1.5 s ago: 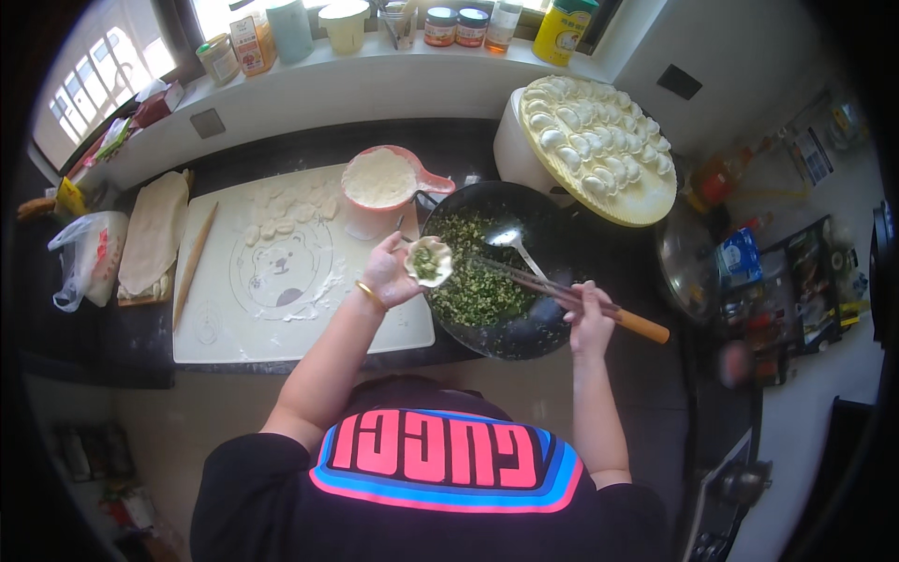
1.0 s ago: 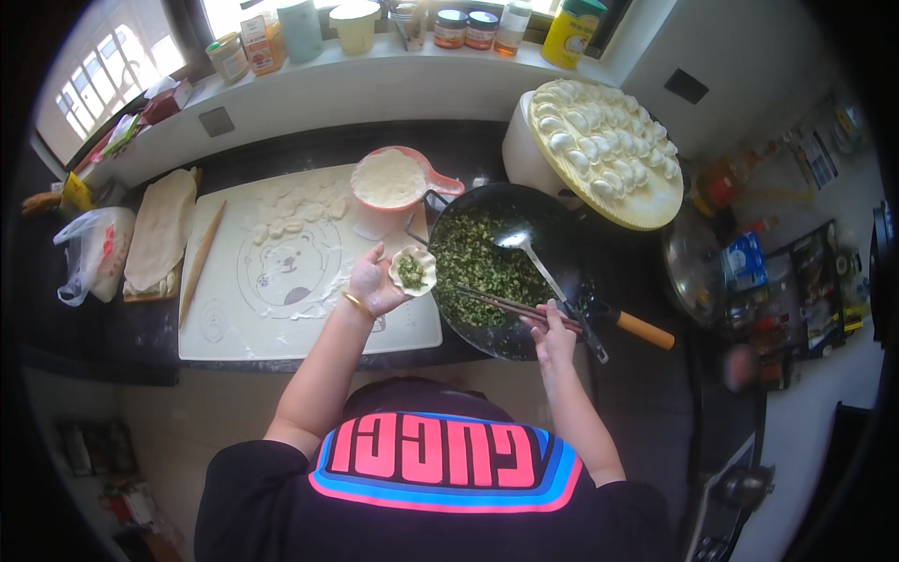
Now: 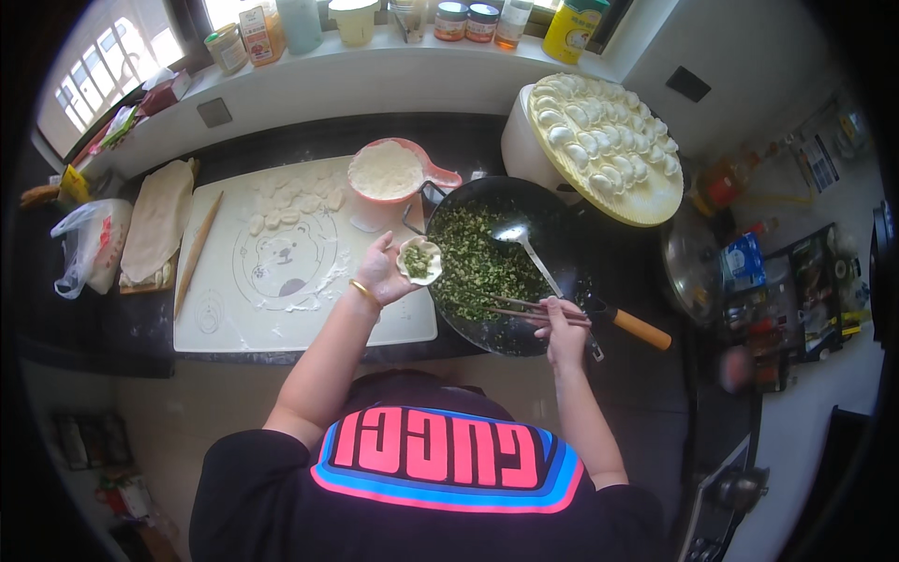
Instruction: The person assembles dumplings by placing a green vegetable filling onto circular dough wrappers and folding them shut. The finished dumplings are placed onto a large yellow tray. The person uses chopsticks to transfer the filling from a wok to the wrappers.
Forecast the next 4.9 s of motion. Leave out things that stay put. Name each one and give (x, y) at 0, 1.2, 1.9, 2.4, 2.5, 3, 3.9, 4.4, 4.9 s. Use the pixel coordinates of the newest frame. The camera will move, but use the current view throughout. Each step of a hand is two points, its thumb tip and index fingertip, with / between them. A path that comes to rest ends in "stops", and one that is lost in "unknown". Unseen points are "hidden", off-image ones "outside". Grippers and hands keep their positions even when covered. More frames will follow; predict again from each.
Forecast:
pair of brown chopsticks: (539, 312) (533, 284) (534, 286) (499, 326) (496, 333) (511, 347) stops
dumpling with green filling: (419, 261) (446, 273) (446, 281) (419, 268) (417, 270) (442, 285) (441, 290) (452, 302) (464, 293)
left hand: (391, 233)/(426, 236) (422, 238)/(461, 247) (421, 242)/(461, 257) (394, 237)/(431, 246) (393, 239)/(429, 248) (414, 248)/(458, 260) (416, 250)/(459, 264) (426, 257)/(476, 279) (464, 311)/(490, 284)
right hand: (555, 296)/(547, 301) (587, 283)/(573, 286) (580, 274)/(564, 282) (501, 342)/(499, 336) (497, 348)/(492, 339) (473, 300)/(476, 295) outside (465, 338)/(470, 328) (483, 306)/(491, 294)

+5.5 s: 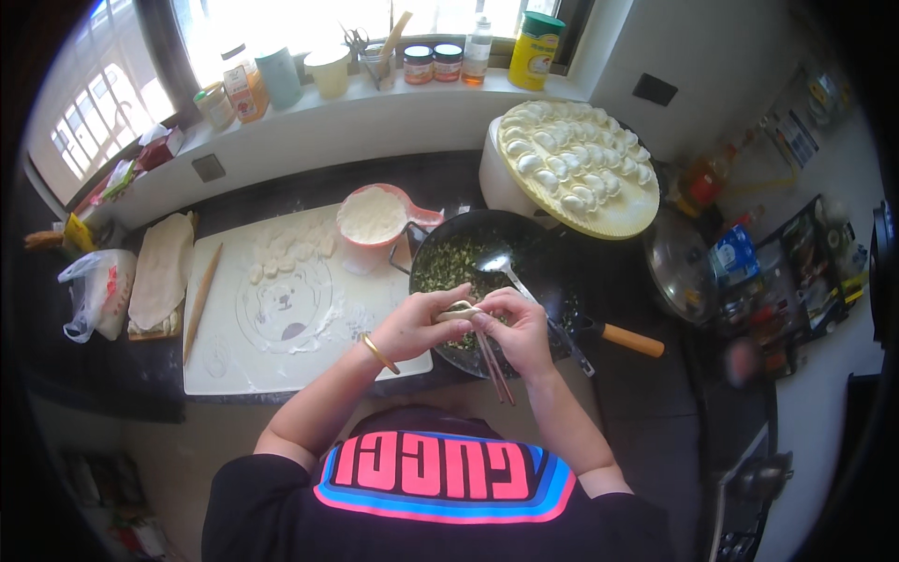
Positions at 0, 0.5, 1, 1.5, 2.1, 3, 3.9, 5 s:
dumpling with green filling: (458, 312) (478, 315) (473, 326) (470, 322) (471, 322) (473, 324) (471, 318) (444, 313)
left hand: (467, 330)/(471, 288) (471, 322)/(483, 298) (465, 314)/(472, 312) (472, 328)/(475, 312) (473, 333)/(479, 312) (475, 339)/(481, 306) (482, 332)/(481, 287) (447, 332)/(437, 281)
right hand: (474, 320)/(475, 308) (484, 316)/(486, 310) (496, 312)/(491, 303) (492, 327)/(493, 320) (494, 328)/(496, 321) (498, 327)/(499, 321) (489, 317)/(487, 308) (453, 304)/(446, 298)

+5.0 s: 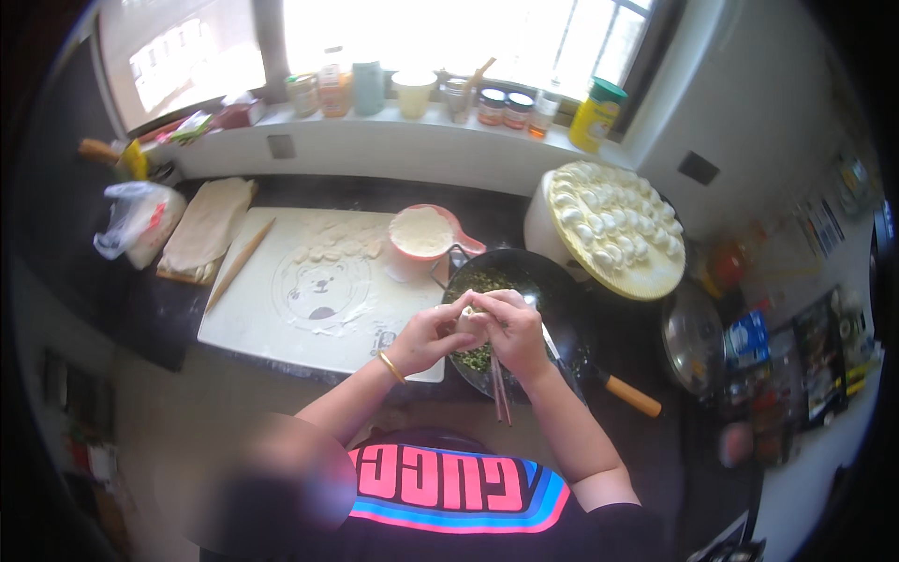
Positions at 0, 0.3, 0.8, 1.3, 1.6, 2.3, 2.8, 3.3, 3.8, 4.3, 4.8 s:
dumpling with green filling: (472, 322) (419, 336) (347, 338) (288, 326) (280, 332) (285, 328) (286, 323) (295, 321) (305, 323) (308, 329) (321, 335)
left hand: (470, 340)/(472, 295) (424, 349)/(411, 300) (354, 345)/(332, 294) (289, 328)/(284, 285) (285, 328)/(283, 288) (282, 330)/(287, 299) (285, 324)/(294, 302) (295, 329)/(302, 305) (306, 334)/(314, 309) (309, 338)/(319, 316) (315, 339)/(327, 329)
right hand: (483, 315)/(478, 308) (425, 321)/(423, 317) (342, 318)/(338, 312) (283, 309)/(283, 302) (273, 313)/(277, 310) (280, 314)/(282, 310) (283, 313)/(287, 312) (298, 318)/(301, 316) (309, 320)/(312, 319) (311, 323)/(315, 321) (325, 331)/(328, 331)

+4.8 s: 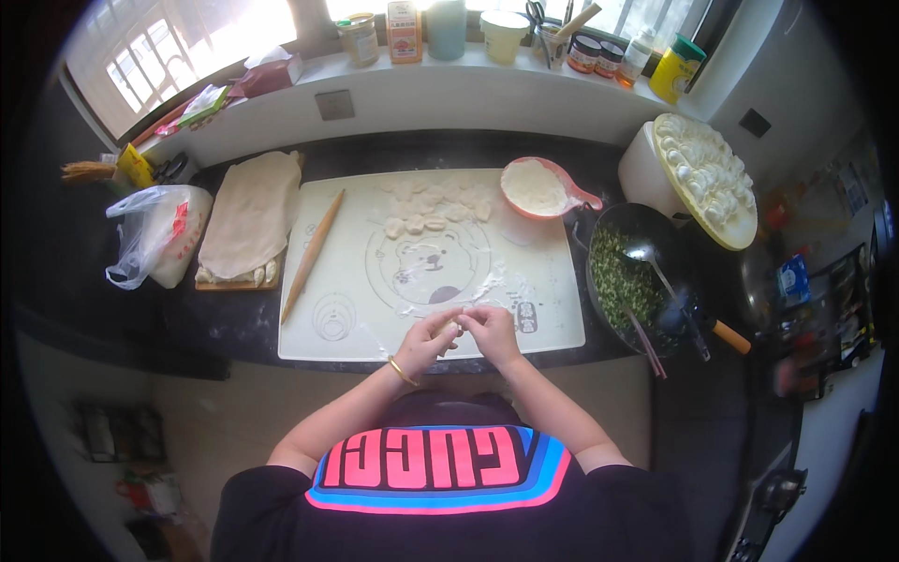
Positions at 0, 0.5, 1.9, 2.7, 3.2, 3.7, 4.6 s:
dumpling with green filling: (458, 323) (426, 297) (458, 290) (473, 291) (719, 227) (725, 203) hidden
left hand: (456, 330)/(462, 314) (415, 309)/(414, 275) (408, 321)/(392, 287) (404, 317)/(389, 284) (476, 326)/(448, 293) (472, 328)/(445, 297) (448, 292)/(420, 263)
right hand: (462, 317)/(462, 316) (466, 319)/(469, 298) (465, 313)/(457, 285) (471, 305)/(471, 295) (716, 220)/(713, 211) (724, 200)/(726, 196) (651, 237)/(653, 218)

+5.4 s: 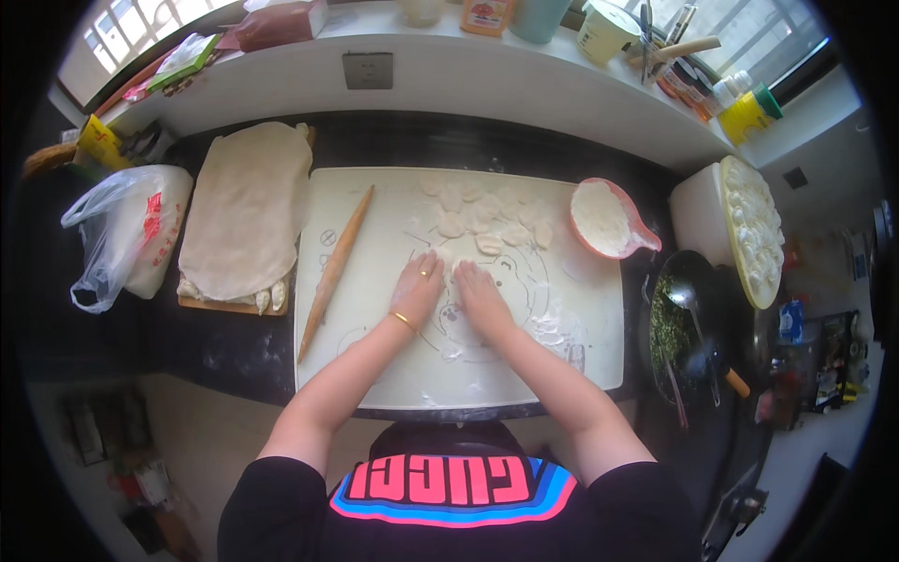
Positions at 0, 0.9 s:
left hand: (440, 282)/(440, 259) (452, 229)/(446, 208)
right hand: (461, 299)/(459, 269) (489, 247)/(496, 229)

